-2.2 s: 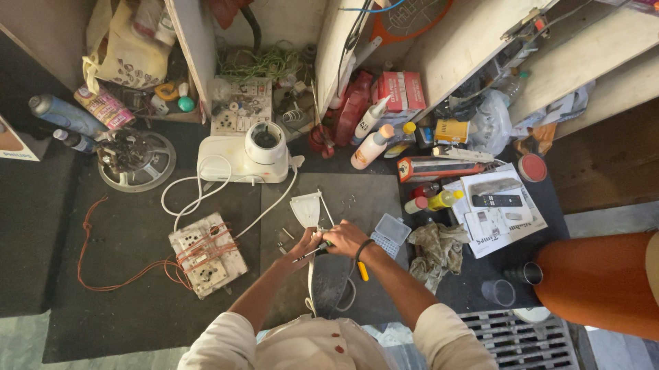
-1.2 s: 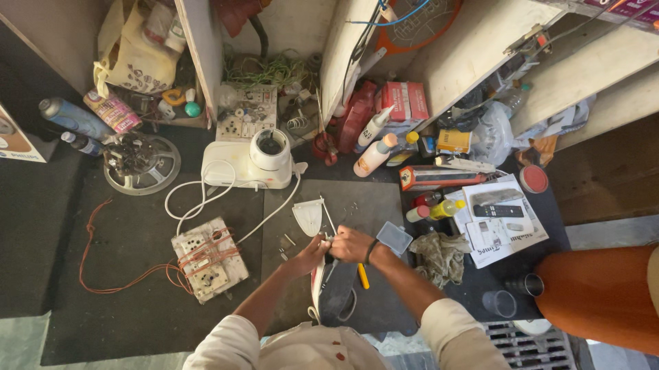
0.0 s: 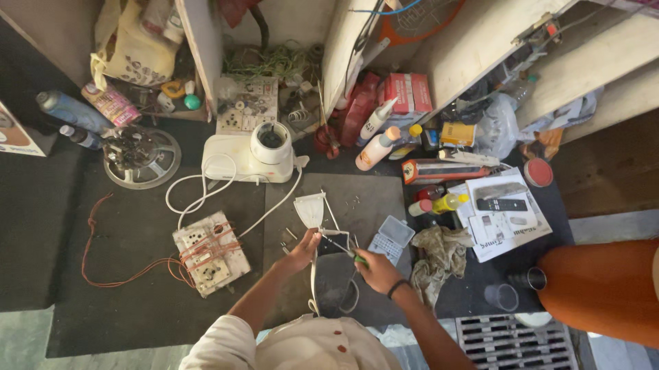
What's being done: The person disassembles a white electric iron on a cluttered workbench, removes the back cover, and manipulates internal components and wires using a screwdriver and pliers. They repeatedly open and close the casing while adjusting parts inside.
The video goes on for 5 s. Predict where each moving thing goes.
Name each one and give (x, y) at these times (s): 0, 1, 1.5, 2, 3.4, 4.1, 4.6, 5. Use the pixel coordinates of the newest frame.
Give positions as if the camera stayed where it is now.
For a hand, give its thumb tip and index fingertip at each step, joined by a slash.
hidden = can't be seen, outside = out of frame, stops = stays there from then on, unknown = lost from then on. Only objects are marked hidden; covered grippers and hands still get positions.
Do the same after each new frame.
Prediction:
green-handled screwdriver: (352, 254) (358, 272) (356, 274) (355, 274) (355, 265) (356, 264) (357, 264) (368, 248)
right hand: (356, 263)/(354, 251) (356, 274)/(356, 267) (355, 277)/(354, 269) (354, 277)/(352, 267) (352, 267)/(355, 260) (354, 271)/(355, 261) (357, 270)/(358, 259) (365, 250)/(368, 242)

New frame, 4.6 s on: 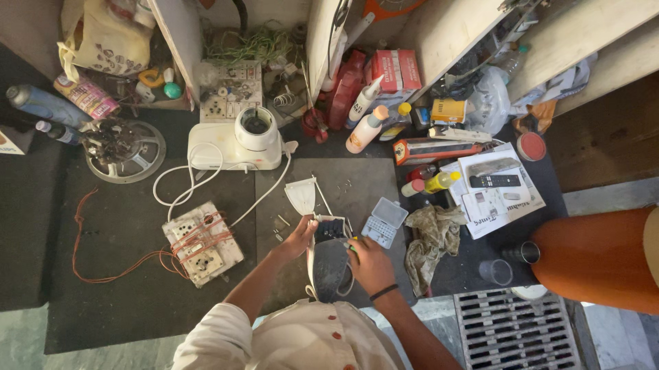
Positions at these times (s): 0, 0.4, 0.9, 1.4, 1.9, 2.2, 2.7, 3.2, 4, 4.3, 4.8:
green-handled screwdriver: (349, 247) (360, 230) (345, 207) (344, 208) (339, 207) hidden hidden hidden hidden hidden hidden
right hand: (349, 252)/(350, 242) (356, 232)/(359, 224) (343, 207)/(343, 202) (348, 211)/(345, 206) (347, 211)/(340, 202) (336, 204)/(334, 202) (327, 202)/(330, 200) (321, 199)/(324, 197) (320, 201)/(320, 198) stops

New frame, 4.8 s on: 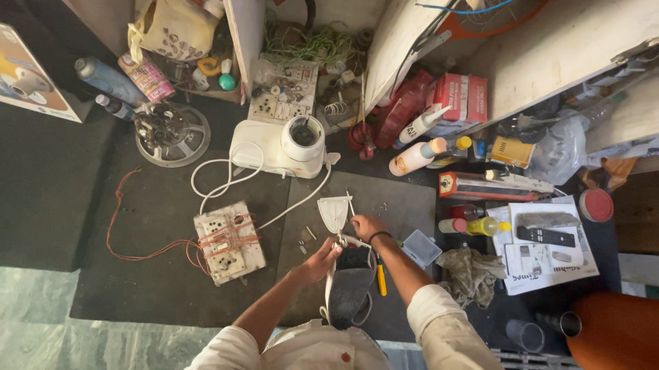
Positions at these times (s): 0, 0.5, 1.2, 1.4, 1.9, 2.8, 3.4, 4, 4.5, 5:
white and red electric iron: (351, 281) (351, 282) (350, 283) (350, 281) (354, 288) (346, 284) (345, 290) stops
black plastic cover piece: (353, 257) (354, 258) (352, 257) (352, 254) (356, 260) (345, 252) (345, 271) (346, 280) stops
black and silver precision screwdriver: hidden hidden hidden hidden hidden (386, 255) (364, 263) (364, 270) (368, 271) (363, 271)
left hand: (339, 249)/(342, 238) (339, 250)/(342, 241) (337, 248)/(347, 243) (336, 247)/(340, 241) (341, 251)/(345, 245) (327, 242)/(331, 236) (333, 256)/(340, 246) (342, 303)/(342, 251) (345, 306)/(349, 257) (340, 261)/(344, 257)
right hand: (353, 223)/(352, 220) (348, 223)/(352, 220) (374, 203)/(373, 205) (398, 211)/(389, 214) (397, 230)/(390, 230) (379, 267)/(379, 262) (357, 270)/(359, 261) (356, 276)/(358, 271) stops

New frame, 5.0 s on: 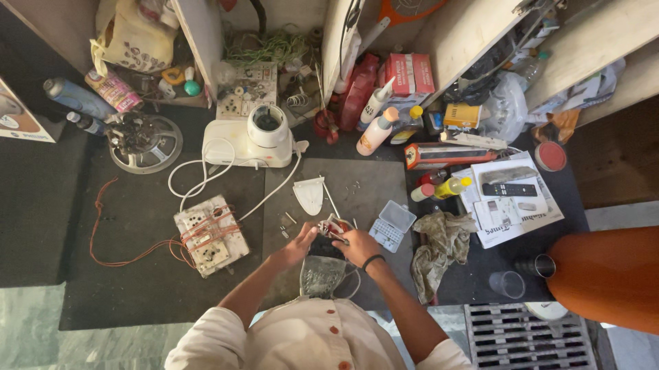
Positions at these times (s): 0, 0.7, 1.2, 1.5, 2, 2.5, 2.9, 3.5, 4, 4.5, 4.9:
black plastic cover piece: (325, 245) (329, 231) (351, 212) (358, 208) (360, 213) (344, 218) (325, 241) (329, 246) (336, 247) (332, 247) (325, 246)
black and silver precision screwdriver: (337, 236) (345, 225) (368, 208) (372, 204) (367, 200) (361, 207) (337, 232) (340, 234) (346, 235) (341, 237) (335, 239)
right hand: (333, 244)/(337, 240) (340, 233)/(346, 230) (361, 217)/(362, 218) (366, 210)/(367, 206) (358, 206)/(361, 200) (353, 215)/(349, 220) (331, 235)/(332, 232) (336, 240)/(340, 237) (346, 242)/(347, 238) (340, 242)/(342, 239) (333, 244)/(334, 237)

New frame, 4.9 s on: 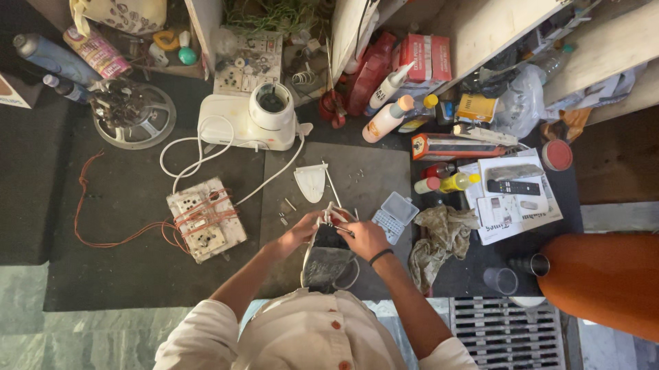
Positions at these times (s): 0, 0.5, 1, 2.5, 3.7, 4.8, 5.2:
black plastic cover piece: (329, 235) (328, 236) (321, 235) (324, 235) (346, 209) (384, 241) (383, 242)
black and silver precision screwdriver: (340, 228) (337, 227) (330, 229) (334, 222) (359, 206) (391, 245) (389, 246)
left hand: (317, 226)/(325, 216) (313, 225)/(323, 213) (310, 241)/(319, 214) (310, 227)/(322, 215) (308, 213)/(321, 215) stops
right hand: (338, 233)/(339, 226) (334, 235)/(333, 226) (325, 238)/(330, 229) (328, 236)/(331, 226) (351, 215)/(355, 211) (380, 241)/(382, 235) (378, 246)/(382, 238)

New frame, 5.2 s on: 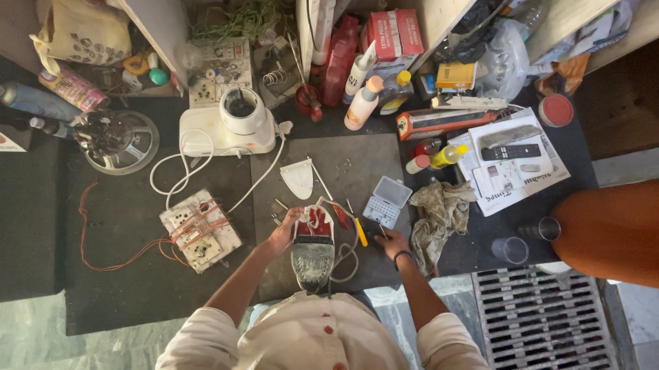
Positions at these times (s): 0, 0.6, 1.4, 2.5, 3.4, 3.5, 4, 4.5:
black and silver precision screwdriver: (383, 232) (383, 232) (378, 227) (331, 244) (328, 248) (327, 248) stops
right hand: (372, 234)/(376, 226) (372, 235)/(377, 231) (364, 224)/(367, 221) (322, 246)/(327, 237) (319, 251)/(323, 243) (320, 253)/(322, 243) (316, 263)/(316, 245) (319, 258)/(317, 243)

